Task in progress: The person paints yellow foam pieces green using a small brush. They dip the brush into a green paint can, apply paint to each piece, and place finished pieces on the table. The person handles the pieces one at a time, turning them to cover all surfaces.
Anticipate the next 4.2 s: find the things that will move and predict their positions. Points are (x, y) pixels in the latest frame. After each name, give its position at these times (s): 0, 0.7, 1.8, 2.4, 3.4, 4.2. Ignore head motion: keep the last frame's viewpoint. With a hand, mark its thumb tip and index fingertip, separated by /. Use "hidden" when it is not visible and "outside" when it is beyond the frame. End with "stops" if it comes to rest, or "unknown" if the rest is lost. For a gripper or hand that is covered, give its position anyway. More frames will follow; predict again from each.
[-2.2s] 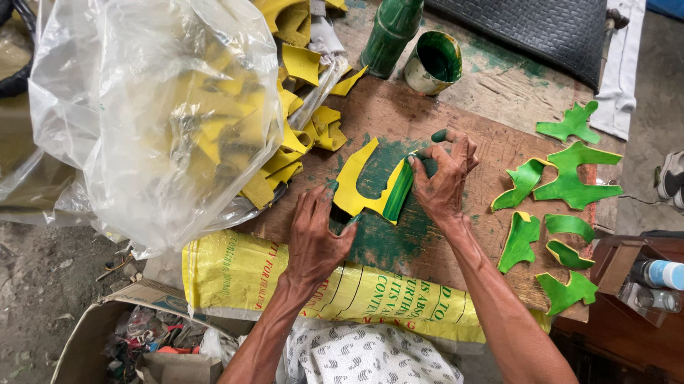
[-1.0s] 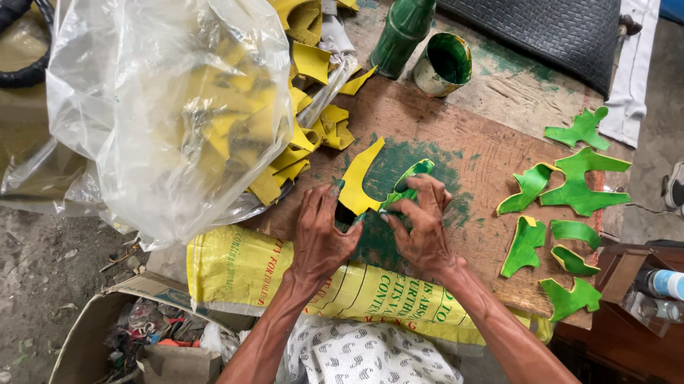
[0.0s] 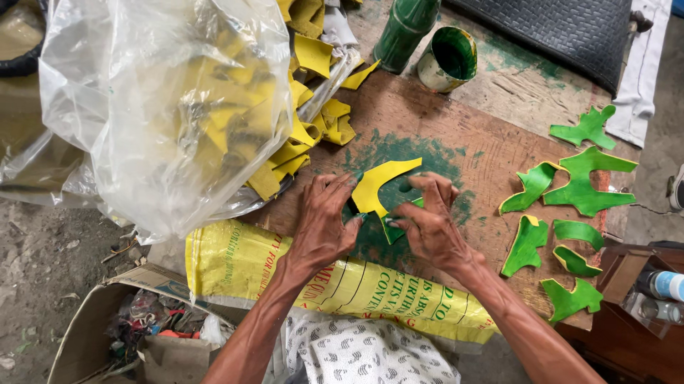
U-shaped foam piece: (373, 202) (367, 204) (362, 200) (359, 195) (358, 190) (365, 193)
small green-stained paint dauber: (390, 220) (380, 200) (372, 208) (361, 207) (352, 169) (374, 176)
left hand: (356, 222)/(355, 178) (346, 215)/(354, 191) (346, 219)/(349, 196) (336, 218)/(337, 171) (352, 212)/(320, 150) (369, 217)/(330, 162)
right hand: (396, 223)/(396, 216) (381, 207)/(388, 196) (367, 209)/(374, 208) (368, 222)/(364, 212) (359, 170)/(362, 162) (369, 180)/(382, 173)

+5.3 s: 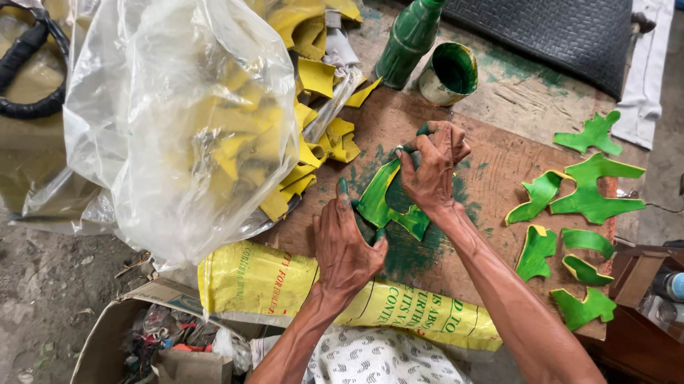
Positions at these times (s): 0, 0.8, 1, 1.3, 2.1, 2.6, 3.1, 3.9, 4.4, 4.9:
U-shaped foam piece: (387, 210) (400, 213) (400, 210) (401, 209) (399, 210) (398, 209) (399, 208) (408, 215) (411, 214) (413, 213)
small green-stained paint dauber: (402, 150) (424, 229) (431, 210) (451, 173) (446, 169) (415, 202) (444, 185) (410, 214) (421, 207) (424, 227)
left hand: (382, 235)/(343, 184) (385, 236)/(352, 183) (385, 234)/(351, 184) (384, 233)/(351, 184) (383, 233)/(351, 188) (384, 232)/(350, 183) (383, 232)/(351, 184) (390, 227)/(394, 179) (388, 223)/(401, 179) (395, 229)/(403, 181)
right hand: (398, 155)/(410, 151) (424, 234)/(432, 226) (426, 216)/(439, 213) (452, 180)/(463, 175) (444, 175)/(456, 172) (411, 207)/(422, 205) (442, 186)/(454, 189) (419, 216)/(413, 207) (429, 210)/(427, 202) (424, 236)/(433, 226)

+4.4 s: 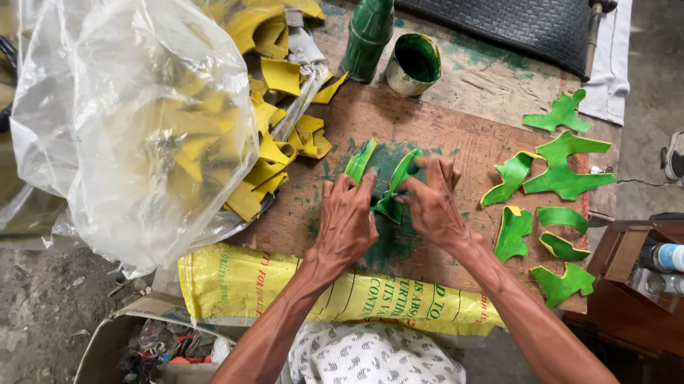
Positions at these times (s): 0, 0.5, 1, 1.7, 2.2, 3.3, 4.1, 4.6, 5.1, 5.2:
U-shaped foam piece: (386, 203) (388, 202) (388, 202) (389, 202) (386, 204) (370, 207) (354, 200) stops
small green-stained paint dauber: (397, 195) (401, 215) (420, 144) (415, 159) (424, 146) (393, 206) (364, 200) (368, 205) (361, 209) (359, 213)
left hand: (365, 213)/(372, 169) (372, 219)/(375, 171) (372, 218)/(373, 171) (372, 219)/(371, 173) (370, 222)/(374, 173) (362, 231)/(336, 186) (355, 230)/(332, 187) (353, 229)/(330, 182) stops
right hand: (405, 198)/(402, 190) (403, 223)/(409, 213) (418, 144)/(430, 144) (409, 157)/(422, 156) (418, 147)/(429, 149) (405, 203)/(397, 202) (369, 203)/(370, 200) (371, 200)/(369, 197) (366, 207)/(363, 197) (365, 210)/(365, 200)

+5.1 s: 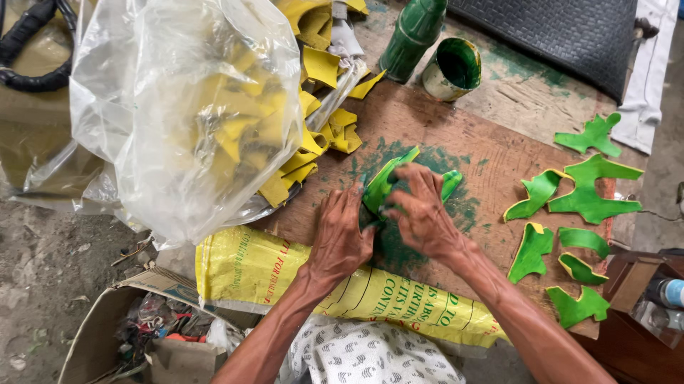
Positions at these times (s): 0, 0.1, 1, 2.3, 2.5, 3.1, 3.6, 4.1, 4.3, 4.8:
U-shaped foam piece: (377, 195) (378, 195) (395, 208) (392, 206) (373, 199) (378, 189) (382, 198) (395, 212) (396, 213) (400, 214)
small green-stained paint dauber: (385, 210) (381, 214) (424, 145) (401, 154) (376, 194) (377, 198) (392, 202) (418, 200) (424, 207) (466, 203)
left hand: (371, 229)/(359, 179) (371, 230)/(358, 180) (379, 228)/(360, 178) (378, 226)/(351, 168) (373, 228)/(355, 168) (376, 229)/(356, 175) (378, 233)/(357, 176) (379, 231)/(359, 182) (378, 232)/(361, 187) (377, 230)/(365, 187)
right hand: (389, 209)/(388, 198) (388, 211)/(390, 201) (419, 151)/(429, 149) (391, 162)/(403, 163) (373, 184)/(386, 184) (385, 203)/(393, 198) (385, 209)/(397, 205) (410, 209)/(423, 207) (416, 215)/(428, 214) (459, 202)/(469, 204)

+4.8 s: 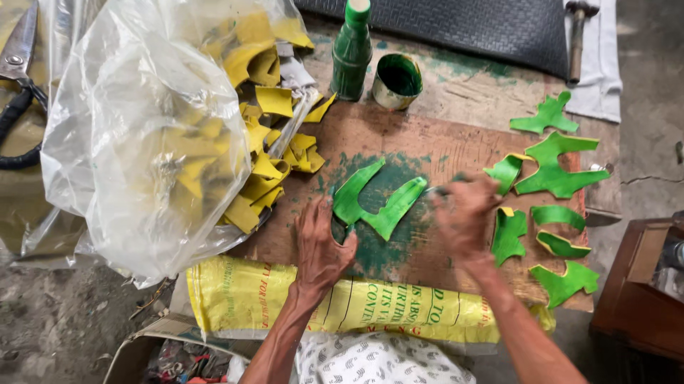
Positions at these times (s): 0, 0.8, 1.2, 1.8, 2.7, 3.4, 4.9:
U-shaped foam piece: (369, 214) (393, 217) (395, 213) (396, 220) (396, 218) (402, 222) (483, 144)
small green-stained paint dauber: (434, 192) (419, 209) (409, 209) (418, 191) (408, 211) (427, 202) (517, 244)
left hand: (352, 233)/(330, 195) (367, 230)/(382, 193) (368, 239)/(377, 206) (370, 239)/(384, 225) (367, 235)/(378, 229) (367, 241)/(384, 229) (449, 143)/(477, 139)
right hand: (427, 192)/(437, 192) (418, 209)/(426, 205) (412, 212)/(424, 209) (412, 191)/(423, 191) (409, 210)/(422, 210) (423, 202)/(433, 203) (517, 247)/(526, 244)

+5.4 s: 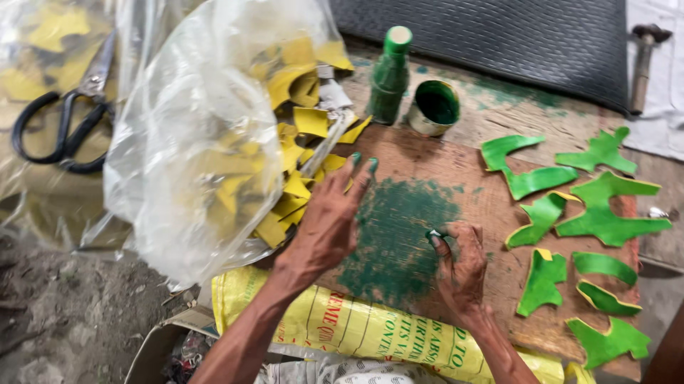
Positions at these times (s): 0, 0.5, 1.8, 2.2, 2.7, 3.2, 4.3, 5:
small green-stained paint dauber: (435, 235) (398, 219) (380, 237) (389, 240) (352, 201) (362, 197) (378, 194) (408, 167)
long yellow foam piece: hidden hidden (340, 220) (340, 207) (366, 230) (362, 224) (366, 221) (333, 229)
left hand: (345, 216)/(362, 171) (244, 173)/(249, 161) (327, 224)/(316, 208) (355, 251)/(354, 218) (365, 290)/(377, 246) (367, 284)/(365, 259) (383, 282)/(360, 229) (400, 254)/(383, 197)
right hand: (438, 238)/(444, 232) (398, 220)/(405, 215) (382, 235)/(382, 233) (392, 243)/(394, 238) (358, 194)/(357, 190) (370, 193)/(370, 188) (392, 200)/(386, 184) (422, 170)/(411, 161)

